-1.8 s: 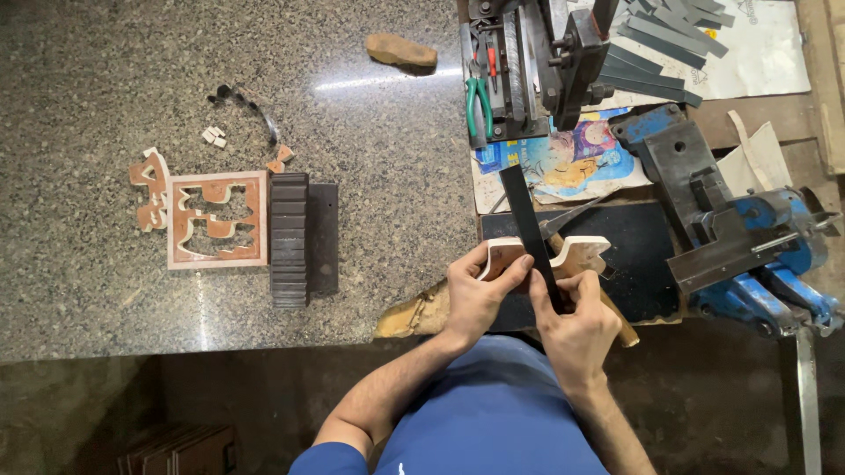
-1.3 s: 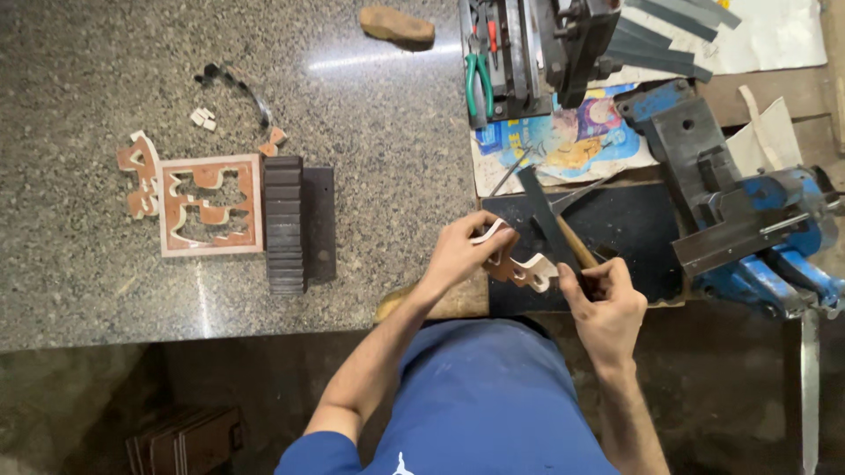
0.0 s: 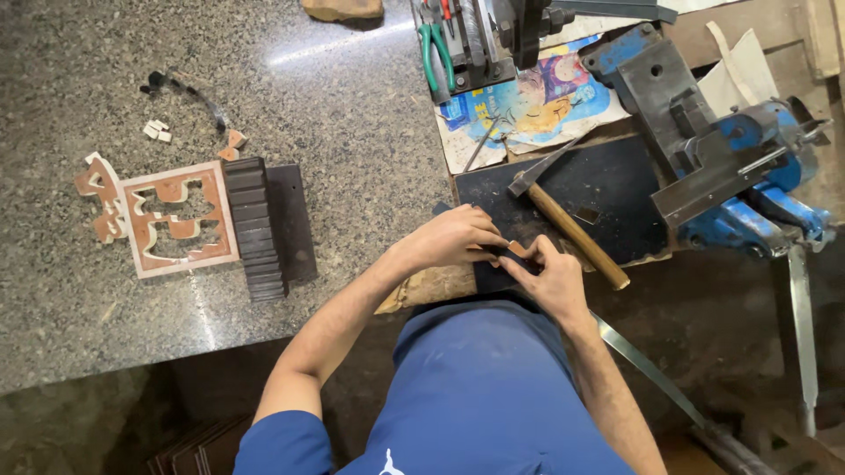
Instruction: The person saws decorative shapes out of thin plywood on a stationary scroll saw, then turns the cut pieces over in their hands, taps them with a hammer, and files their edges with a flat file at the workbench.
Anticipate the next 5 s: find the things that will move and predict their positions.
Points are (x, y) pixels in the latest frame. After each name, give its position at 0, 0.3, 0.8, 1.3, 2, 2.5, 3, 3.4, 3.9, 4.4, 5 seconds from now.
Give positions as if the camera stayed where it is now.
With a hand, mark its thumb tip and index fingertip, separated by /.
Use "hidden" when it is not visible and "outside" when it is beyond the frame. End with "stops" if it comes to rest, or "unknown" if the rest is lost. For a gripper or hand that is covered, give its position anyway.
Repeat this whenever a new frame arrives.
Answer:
long dark steel strip: (502, 251) (504, 240) (502, 237) (501, 236) (505, 237) (494, 264) (487, 277) (489, 266) (505, 250) (502, 250) (511, 258)
decorative plywood cutout: (510, 247) (489, 251) (485, 247) (485, 247) (493, 250) (504, 240) stops
left hand: (490, 264)/(503, 245) (484, 243)/(499, 230) (479, 235)/(496, 222) (482, 235)/(494, 220) (495, 247)/(501, 226) (492, 276)/(500, 258) (481, 287)/(490, 269) (486, 276)/(491, 258) (497, 256)/(501, 240) (495, 257)/(502, 240) (506, 270)/(514, 252)
right hand: (503, 260)/(530, 260) (511, 258)/(526, 243) (509, 255)/(522, 237) (509, 252)/(520, 234) (511, 256)/(520, 234) (509, 275)/(511, 248) (499, 259)/(512, 255) (516, 283)/(520, 264) (520, 272)/(529, 251) (518, 269)/(527, 253) (516, 275)/(524, 256)

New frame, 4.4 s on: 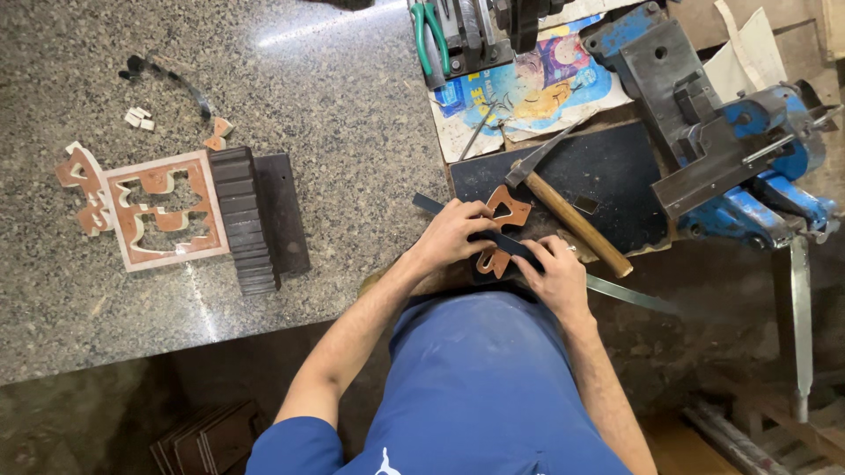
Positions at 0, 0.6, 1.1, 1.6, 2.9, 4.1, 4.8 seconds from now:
long dark steel strip: (499, 240) (508, 248) (481, 267) (465, 271) (466, 271) (474, 230) (475, 231)
left hand: (491, 247)/(498, 230) (503, 261)/(511, 242) (476, 276)/(483, 258) (462, 283)/(469, 264) (461, 282)/(464, 263) (458, 231)/(464, 215) (465, 238)/(470, 217)
right hand: (515, 260)/(524, 243) (513, 265)/(520, 246) (502, 251)/(517, 248) (499, 241)/(514, 231) (507, 264)/(525, 249) (506, 255)/(523, 238) (493, 247)/(504, 231)

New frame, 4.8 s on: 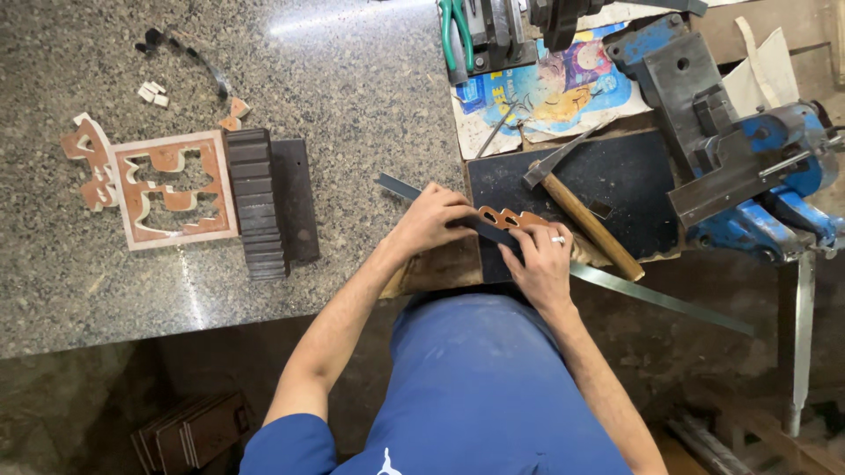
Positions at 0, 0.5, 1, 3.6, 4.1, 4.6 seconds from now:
long dark steel strip: (486, 230) (503, 268) (493, 285) (358, 11) (372, 186) (393, 248)
left hand: (476, 236)/(482, 215) (501, 279)/(509, 260) (488, 289)/(492, 273) (462, 14)/outside (390, 143)/(382, 97) (407, 211)/(397, 159)
right hand: (504, 247)/(515, 231) (511, 281)/(521, 263) (581, 346)/(579, 349) unknown

